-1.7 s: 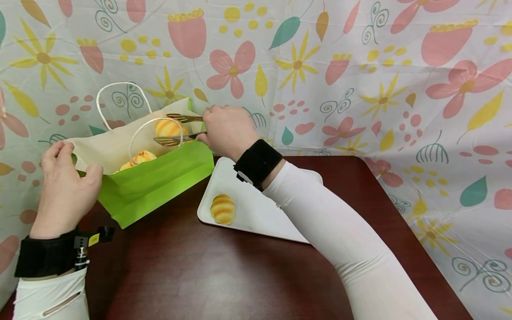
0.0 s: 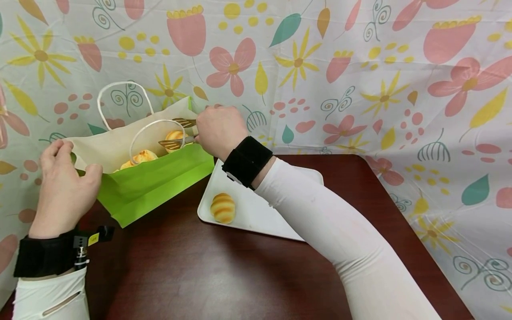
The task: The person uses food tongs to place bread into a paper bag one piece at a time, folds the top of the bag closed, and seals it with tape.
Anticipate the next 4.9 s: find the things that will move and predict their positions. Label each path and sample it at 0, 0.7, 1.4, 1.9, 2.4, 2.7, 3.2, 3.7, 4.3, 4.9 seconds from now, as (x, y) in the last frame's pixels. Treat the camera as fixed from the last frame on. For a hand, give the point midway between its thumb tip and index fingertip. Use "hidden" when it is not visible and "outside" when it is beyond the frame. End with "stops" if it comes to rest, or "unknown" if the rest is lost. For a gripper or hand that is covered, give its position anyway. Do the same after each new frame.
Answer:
metal food tongs: (188, 132) (188, 132) (193, 129) (210, 123) (228, 122) (246, 133) (262, 169) (259, 199) (252, 211) (250, 213)
right hand: (211, 137) (211, 138) (217, 133) (235, 133) (255, 131) (271, 143) (283, 176) (280, 204) (273, 216) (271, 216)

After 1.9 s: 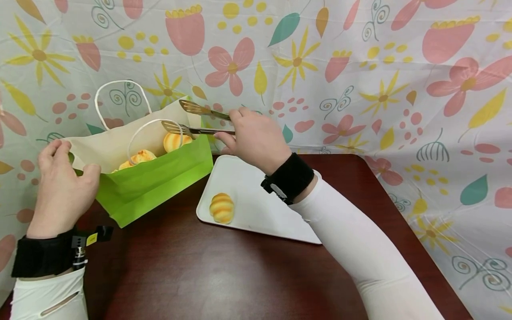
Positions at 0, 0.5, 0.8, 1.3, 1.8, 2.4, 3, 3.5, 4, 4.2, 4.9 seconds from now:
metal food tongs: (208, 122) (226, 121) (244, 132) (261, 169) (258, 198) (251, 211) stops
right hand: (234, 132) (253, 130) (270, 142) (282, 176) (279, 204) (271, 215) stops

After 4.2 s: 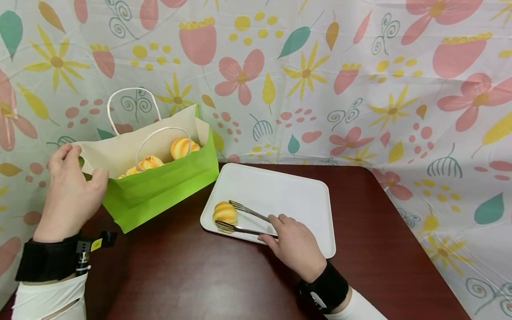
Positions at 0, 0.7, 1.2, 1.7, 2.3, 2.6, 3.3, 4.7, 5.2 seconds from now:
metal food tongs: (252, 223) (254, 221) (256, 218) (262, 209) (267, 200) (267, 188) (261, 156) (218, 124) (193, 133)
striped golden bread roll: (225, 216) (226, 214) (228, 210) (233, 200) (236, 189) (236, 177) (230, 145) (185, 119) (160, 134)
right hand: (272, 229) (274, 227) (276, 224) (282, 217) (286, 208) (288, 196) (287, 168) (246, 135) (216, 136)

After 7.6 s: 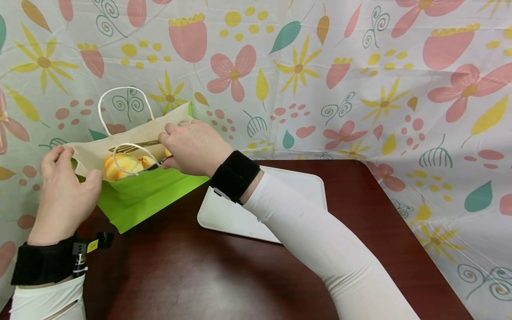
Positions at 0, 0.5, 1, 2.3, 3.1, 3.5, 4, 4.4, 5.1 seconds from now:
metal food tongs: (144, 157) (144, 155) (152, 149) (216, 127) (275, 129) (309, 138) (347, 159) (349, 173) (351, 181)
right hand: (173, 157) (176, 155) (186, 151) (245, 135) (300, 139) (334, 149) (365, 168) (364, 186) (369, 193)

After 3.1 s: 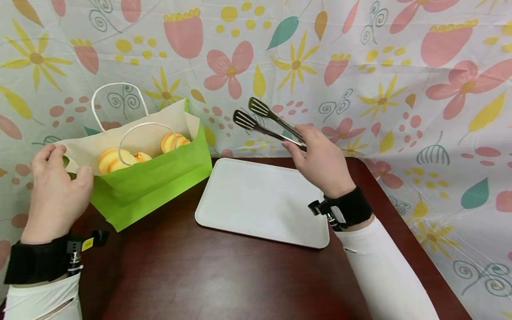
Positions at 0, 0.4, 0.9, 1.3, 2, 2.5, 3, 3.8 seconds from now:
metal food tongs: (273, 126) (307, 136) (345, 157) (347, 171) (348, 178) stops
right hand: (297, 137) (332, 146) (362, 165) (362, 183) (366, 191) stops

